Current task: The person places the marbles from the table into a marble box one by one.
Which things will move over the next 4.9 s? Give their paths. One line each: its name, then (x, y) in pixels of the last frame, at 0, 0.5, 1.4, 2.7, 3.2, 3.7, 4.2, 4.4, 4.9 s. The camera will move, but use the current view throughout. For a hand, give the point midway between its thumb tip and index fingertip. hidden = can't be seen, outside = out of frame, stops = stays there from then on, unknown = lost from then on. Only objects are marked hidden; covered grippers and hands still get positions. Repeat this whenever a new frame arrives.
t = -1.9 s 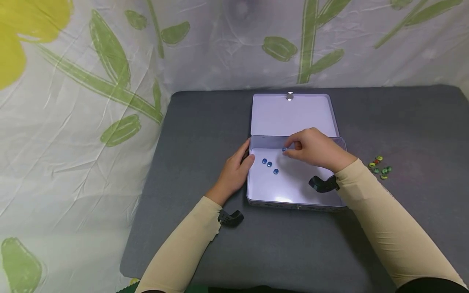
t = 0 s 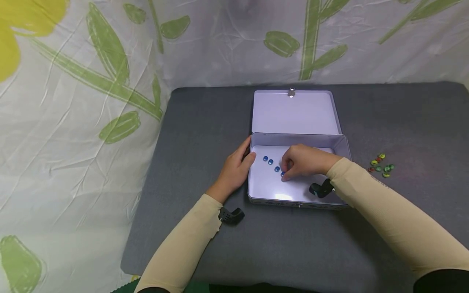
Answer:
right hand: (280, 178) (279, 176) (281, 165) (323, 148) (346, 150) (369, 154) (380, 161) (388, 161) (389, 164)

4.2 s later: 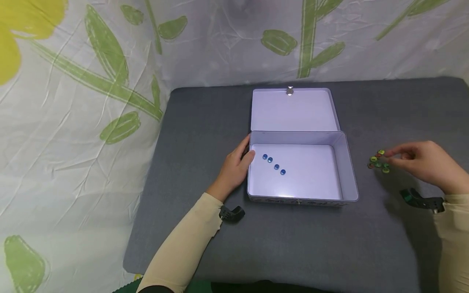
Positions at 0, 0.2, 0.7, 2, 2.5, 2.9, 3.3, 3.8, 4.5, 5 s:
green glass marble: (391, 163) (391, 163) (391, 163) (384, 151) (367, 139) (347, 134) (323, 136) (300, 138) (277, 149) (273, 156)
right hand: (379, 157) (387, 158) (388, 161) (379, 150) (360, 140) (342, 136) (318, 138) (295, 141) (273, 152) (270, 161)

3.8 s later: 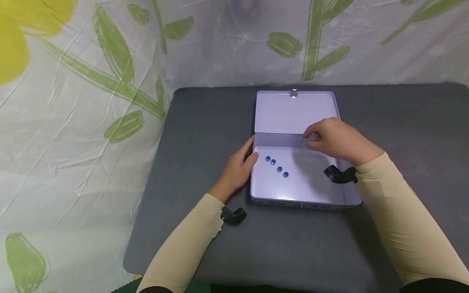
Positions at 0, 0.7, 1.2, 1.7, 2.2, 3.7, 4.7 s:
green glass marble: (305, 140) (281, 151) (278, 158) (276, 163) stops
right hand: (300, 143) (277, 154) (273, 162) (272, 167) (271, 168) (274, 152) (320, 142)

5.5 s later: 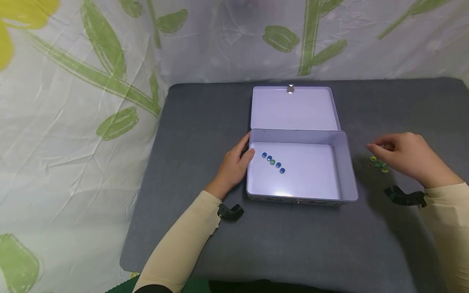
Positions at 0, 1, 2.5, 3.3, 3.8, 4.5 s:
green glass marble: (377, 164) (378, 165) (367, 154) (326, 143) (304, 147) (289, 154)
right hand: (364, 148) (374, 166) (359, 155) (321, 147) (298, 151) (284, 157)

